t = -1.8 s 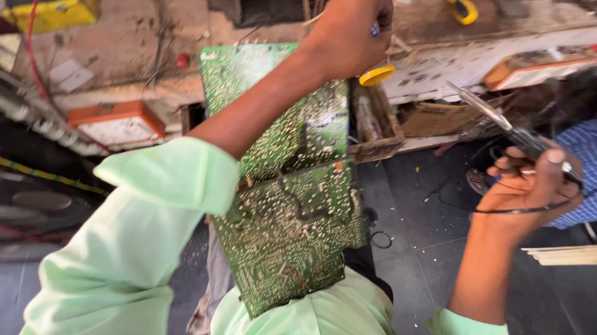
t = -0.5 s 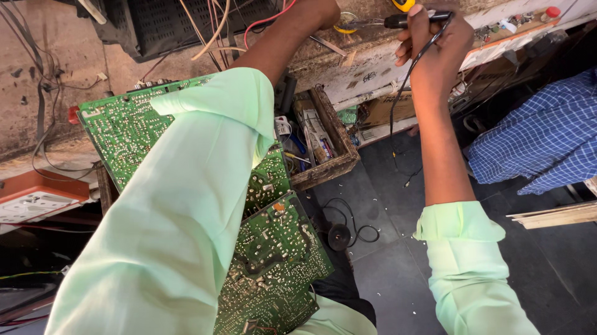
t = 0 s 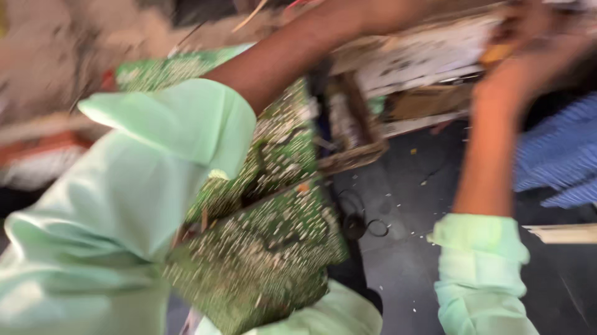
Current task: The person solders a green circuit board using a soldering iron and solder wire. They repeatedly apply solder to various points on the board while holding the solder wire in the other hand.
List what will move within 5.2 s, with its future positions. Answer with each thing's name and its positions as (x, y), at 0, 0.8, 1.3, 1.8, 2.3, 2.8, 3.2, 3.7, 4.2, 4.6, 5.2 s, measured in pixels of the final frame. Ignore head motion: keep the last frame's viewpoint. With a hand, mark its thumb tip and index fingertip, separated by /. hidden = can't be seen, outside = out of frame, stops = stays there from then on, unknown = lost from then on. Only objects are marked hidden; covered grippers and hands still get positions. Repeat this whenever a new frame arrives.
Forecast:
soldering iron: (432, 109) (382, 260) (287, 332) outside (270, 333) (268, 332) (267, 331) outside (262, 334) outside outside
small white and blue solder wire spool: hidden outside outside outside outside stops
smaller dark green circuit board: (259, 259) (275, 256) (279, 261) (279, 261) (279, 262) (279, 263) (278, 264) (276, 265) (276, 267) (273, 270) (271, 272)
left hand: (435, 2)/(417, 13) (158, 327)/(155, 318) (182, 323)/(181, 316) (183, 319)/(186, 314) (180, 312)/(183, 306) stops
right hand: (550, 13)/(517, 0) (419, 293)/(413, 255) outside/(308, 325) outside/(297, 330) outside/(287, 324) outside/(281, 327) outside/(282, 330) outside outside outside outside

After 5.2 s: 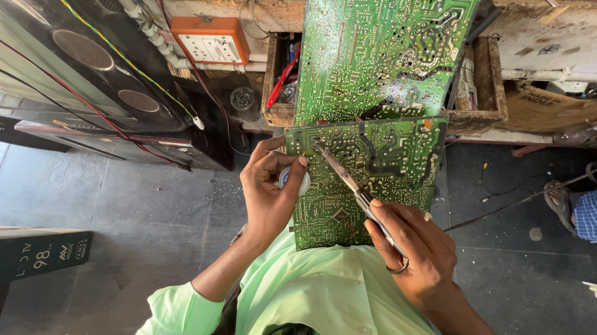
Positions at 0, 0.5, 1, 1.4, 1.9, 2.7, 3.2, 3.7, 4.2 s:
soldering iron: (365, 201) (369, 197) (371, 196) (371, 196) (382, 196) (370, 194) (447, 166) (413, 188) (391, 199)
small white and blue solder wire spool: (292, 179) (290, 177) (290, 176) (287, 176) (287, 175) (236, 171) (197, 163) (260, 174) (291, 173)
smaller dark green circuit board: (360, 181) (359, 182) (361, 181) (361, 181) (363, 182) (351, 163) (351, 163) (356, 175) (370, 183)
left hand: (301, 160)/(303, 161) (303, 159)/(302, 155) (303, 162)/(301, 156) (303, 159)/(301, 153) (304, 162)/(303, 154) (252, 163)/(252, 155) (206, 164)/(203, 163) (280, 160)/(275, 160) (308, 157)/(305, 154)
right hand: (369, 222)/(376, 200) (376, 214)/(385, 193) (380, 218)/(387, 197) (380, 217)/(388, 196) (393, 208)/(401, 188) (385, 212)/(391, 195) (468, 192)/(462, 191) (426, 207)/(439, 186) (403, 216)/(411, 197)

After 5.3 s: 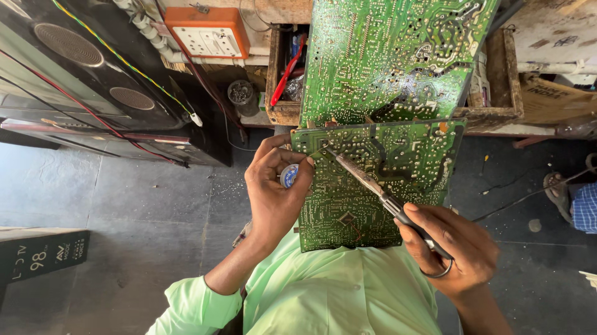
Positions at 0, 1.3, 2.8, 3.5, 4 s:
soldering iron: (392, 206) (382, 206) (394, 199) (395, 203) (414, 190)
small white and blue solder wire spool: (291, 176) (296, 176) (299, 178) (291, 177) (199, 180)
left hand: (309, 162)/(307, 162) (313, 158)/(310, 158) (319, 167)/(317, 162) (317, 164)/(315, 156) (211, 176)/(210, 169)
right hand: (405, 222)/(413, 203) (388, 227)/(395, 209) (405, 216)/(415, 195) (408, 216)/(418, 198) (407, 206)/(410, 193)

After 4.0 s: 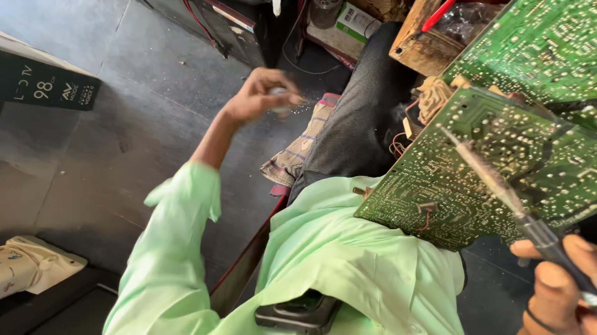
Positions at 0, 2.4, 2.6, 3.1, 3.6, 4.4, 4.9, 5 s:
soldering iron: (534, 228) outside outside (562, 254) (565, 247) (566, 250) (565, 250) (570, 253)
small white and blue solder wire spool: (279, 99) outside outside (474, 156) (479, 155) stops
smaller dark green circuit board: (480, 169) (480, 169) (480, 169) (476, 194) (477, 194) (473, 193) (468, 193) (467, 193)
left hand: (293, 101)/(294, 92) outside outside (502, 153)/(496, 146) (509, 150)/(505, 144) stops
right hand: (514, 241)/(524, 228) outside outside (558, 276)/outside (560, 273)/outside (561, 277)/outside (554, 276)/(596, 269) (560, 276)/outside

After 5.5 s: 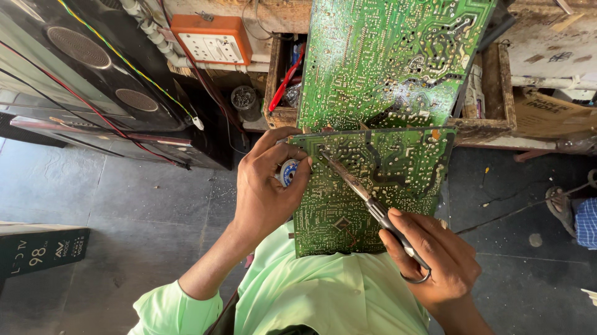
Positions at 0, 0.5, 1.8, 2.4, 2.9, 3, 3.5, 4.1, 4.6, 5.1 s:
soldering iron: (376, 209) (384, 207) (389, 209) (449, 201) (396, 212) (401, 211) (394, 211) (388, 210) (380, 212) (378, 215)
small white and blue solder wire spool: (290, 173) (290, 175) (270, 175) (183, 153) (276, 184) (286, 182) (297, 181) stops
smaller dark green circuit board: (366, 191) (367, 191) (379, 181) (394, 167) (379, 191) (378, 190) (369, 193) stops
left hand: (307, 161)/(302, 156) (308, 168)/(305, 160) (295, 172)/(292, 163) (196, 155)/(193, 153) (295, 172)/(292, 167) (304, 170)/(301, 166) (315, 168)/(312, 167) stops
right hand: (385, 227)/(396, 210) (392, 225)/(405, 206) (409, 237)/(415, 214) (467, 213)/(446, 225) (407, 215)/(419, 200) (411, 223)/(423, 206) (406, 229)/(416, 210) (396, 231)/(405, 211) (382, 233)/(398, 212) (374, 236)/(395, 212)

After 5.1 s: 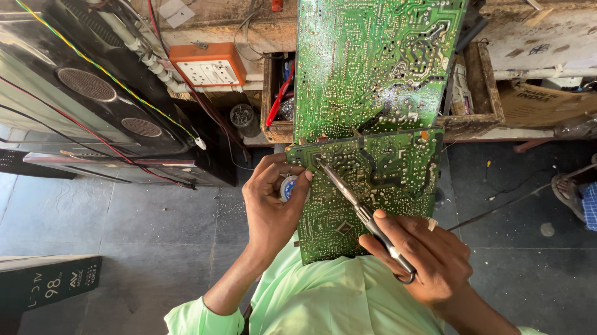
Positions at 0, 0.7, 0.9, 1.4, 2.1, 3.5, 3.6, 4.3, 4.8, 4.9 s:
soldering iron: (366, 215) (385, 203) (386, 203) (391, 210) (459, 184) (397, 217) (394, 214) (384, 218) stops
small white and blue solder wire spool: (291, 188) (296, 190) (297, 190) (288, 190) hidden (305, 195) stops
smaller dark green circuit board: (363, 195) (364, 193) (364, 193) (370, 191) (383, 169) (371, 197) stops
left hand: (308, 175)/(302, 173) (315, 181)/(313, 174) (316, 181)/(314, 174) (313, 178)/(310, 170) (202, 177)/(199, 175) (318, 181)/(317, 177) (318, 180)/(316, 177) (320, 178)/(318, 176) stops
right hand: (365, 235)/(381, 211) (395, 218)/(407, 196) (397, 218)/(408, 196) (398, 221)/(410, 200) (483, 214)/(469, 219) (405, 232)/(416, 214) (403, 232)/(413, 213) (392, 239)/(404, 217) (381, 242)/(395, 218) (381, 241)/(394, 219)

